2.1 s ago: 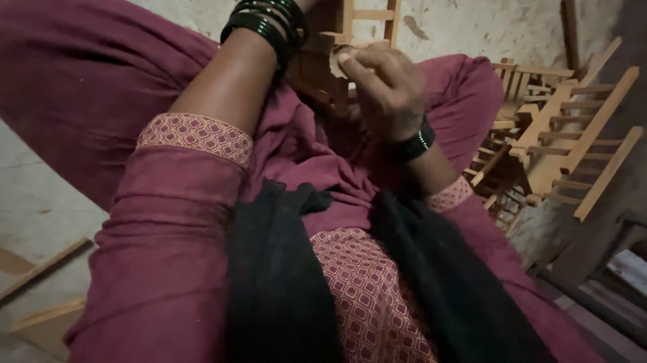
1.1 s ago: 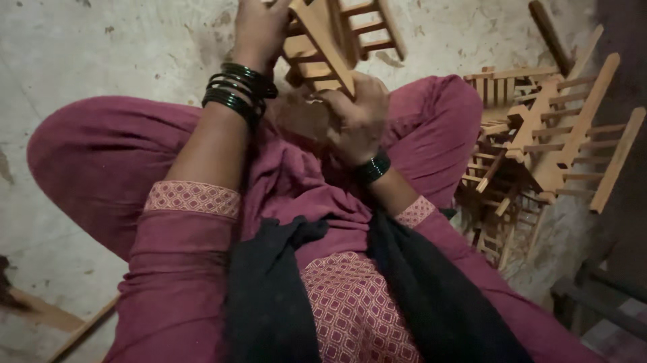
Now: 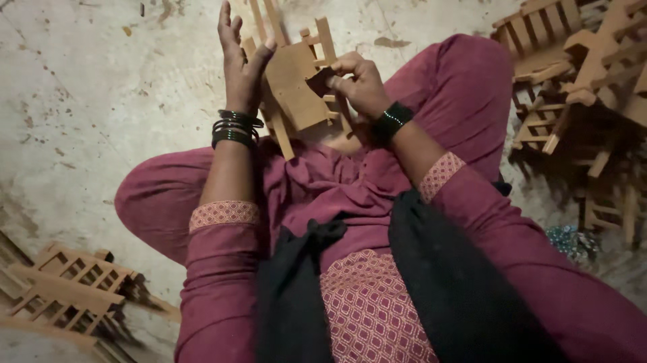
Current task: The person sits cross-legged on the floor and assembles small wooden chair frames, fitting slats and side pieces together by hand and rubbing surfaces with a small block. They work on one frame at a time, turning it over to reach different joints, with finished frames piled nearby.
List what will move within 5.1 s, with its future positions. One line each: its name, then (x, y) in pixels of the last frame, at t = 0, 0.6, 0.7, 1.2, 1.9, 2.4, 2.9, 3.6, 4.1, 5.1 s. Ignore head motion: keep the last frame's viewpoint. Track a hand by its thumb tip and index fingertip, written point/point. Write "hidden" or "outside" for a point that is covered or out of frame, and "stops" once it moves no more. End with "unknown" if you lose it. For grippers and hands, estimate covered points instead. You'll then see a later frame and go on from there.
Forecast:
small wooden frame with slatted sides: (298, 86) (315, 71) (328, 70) (336, 89) (348, 87) (323, 83) (328, 79) (336, 89) (329, 90) (333, 86)
small piece of sandpaper: (320, 82) (336, 64) (334, 74) (375, 63) (439, 46) (378, 90) (323, 129) (372, 27) (372, 33) (387, 38)
left hand: (273, 43)/outside (288, 53)/(245, 2) (308, 65)/(279, 14) (357, 98)/(356, 49) (355, 69)/(362, 54) (299, 33)/(368, 42) (317, 33)/(373, 35) (356, 43)/(367, 44) (357, 46)/(361, 41) (360, 38)/(362, 47)
right hand: (331, 80)/(328, 72) (341, 66)/(336, 60) (342, 74)/(335, 67) (391, 60)/(380, 56) (449, 54)/(445, 41) (347, 96)/(339, 86) (341, 118)/(326, 105) (386, 23)/(374, 15) (378, 34)/(372, 29) (400, 38)/(393, 37)

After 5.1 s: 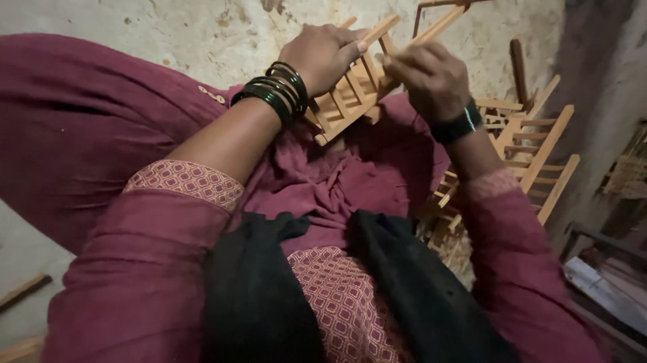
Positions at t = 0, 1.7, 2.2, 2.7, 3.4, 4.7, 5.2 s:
small wooden frame with slatted sides: (349, 86) (329, 92) (329, 92) (329, 92) (320, 88) (318, 86) (331, 91)
right hand: (393, 67)/(390, 63) (337, 107)/(295, 67) (295, 170)/(261, 110) (284, 167)/(267, 113) (285, 191)/(270, 143) (288, 177)/(295, 146) (265, 137)/(242, 123)

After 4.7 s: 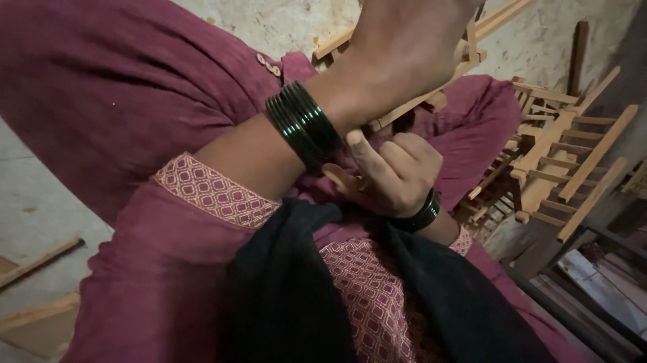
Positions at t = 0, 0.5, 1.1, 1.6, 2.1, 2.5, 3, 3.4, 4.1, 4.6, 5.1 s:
small wooden frame with slatted sides: (409, 66) (409, 69) (408, 72) (405, 82) (424, 73) (416, 68) (422, 66) stops
small piece of sandpaper: hidden hidden hidden (430, 92) (356, 87) hidden hidden hidden (395, 103) (388, 109) (398, 106)
right hand: (332, 160)/(352, 130) (320, 117)/(304, 102) (414, 75)/(451, 15) (446, 66)/(444, 42) (373, 108)/(367, 94) (367, 112)/(354, 89) (337, 145)/(365, 86) (353, 111)/(366, 80) (395, 103)/(393, 84) (395, 125)/(391, 109) (438, 88)/(434, 87)

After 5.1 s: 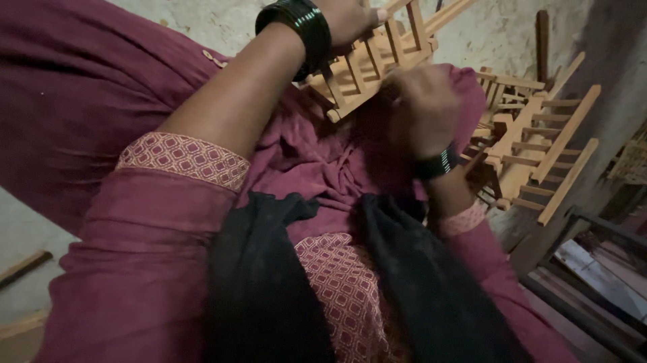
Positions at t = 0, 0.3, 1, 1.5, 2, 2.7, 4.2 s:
small piece of sandpaper: (358, 104) (363, 102) (375, 98) (393, 91) hidden hidden outside
left hand: (382, 11)/(360, 39) (383, 17)/(363, 42) (384, 16)/(363, 38) (383, 18)/(362, 41) (364, 1)/(358, 25) (371, 4)/(365, 28) (358, 45)/(367, 40)
right hand: (394, 85)/(390, 84) (391, 94)/(388, 87) (396, 88)/(386, 88) (407, 79)/(403, 83) (353, 55)/(350, 46) (343, 61)/(349, 41) (408, 10)/outside

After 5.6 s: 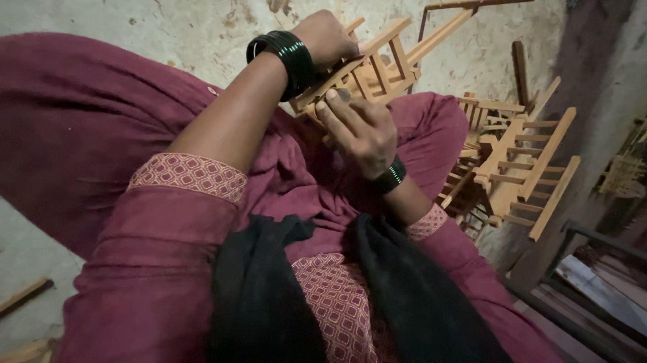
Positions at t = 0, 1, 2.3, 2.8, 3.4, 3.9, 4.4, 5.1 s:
small wooden frame with slatted sides: (359, 86) (356, 94) (355, 90) (354, 89) (354, 94) (351, 96) stops
small piece of sandpaper: (340, 98) (393, 64) (340, 145) (377, 115) (375, 117) (367, 120) (395, 106) (377, 122)
left hand: (360, 50)/(346, 55) (368, 54)/(351, 66) (368, 47)/(354, 64) (364, 48)/(350, 67) (358, 54)/(347, 71) (353, 56)/(344, 75) (353, 59)/(345, 75) (363, 61)/(350, 78)
right hand: (341, 110)/(334, 98) (405, 67)/(398, 69) (353, 148)/(344, 140) (382, 120)/(377, 116) (376, 123)/(370, 118) (371, 125)/(368, 117) (392, 120)/(389, 110) (387, 116)/(380, 100)

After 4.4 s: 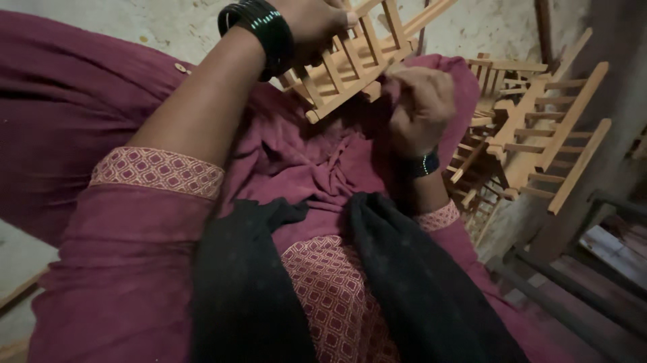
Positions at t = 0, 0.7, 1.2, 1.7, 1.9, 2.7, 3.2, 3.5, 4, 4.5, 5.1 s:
small wooden frame with slatted sides: (346, 67) (347, 67) (345, 69) (346, 70) (353, 63) (308, 50) (302, 45) (308, 42) (309, 39) (307, 37) (295, 33)
small piece of sandpaper: (394, 72) (376, 91) (361, 95) (356, 102) (429, 42) hidden hidden hidden hidden hidden hidden
left hand: (347, 21)/(339, 40) (358, 22)/(345, 43) (354, 25)/(348, 44) (356, 30)/(349, 43) (321, 79)/(315, 54) (299, 118)/(312, 85) (300, 115)/(311, 89) (305, 114)/(318, 72) (301, 108)/(314, 88) (297, 109)/(308, 88) (284, 102)/(279, 58)
right hand: (392, 88)/(388, 77) (387, 84)/(377, 66) (373, 89)/(365, 91) (374, 89)/(366, 92) (434, 39)/(435, 35) (322, 109)/(319, 92) (342, 73)/(343, 48) (320, 103)/(312, 87) (321, 111)/(312, 91) (315, 110)/(308, 88) (326, 70)/(361, 23)

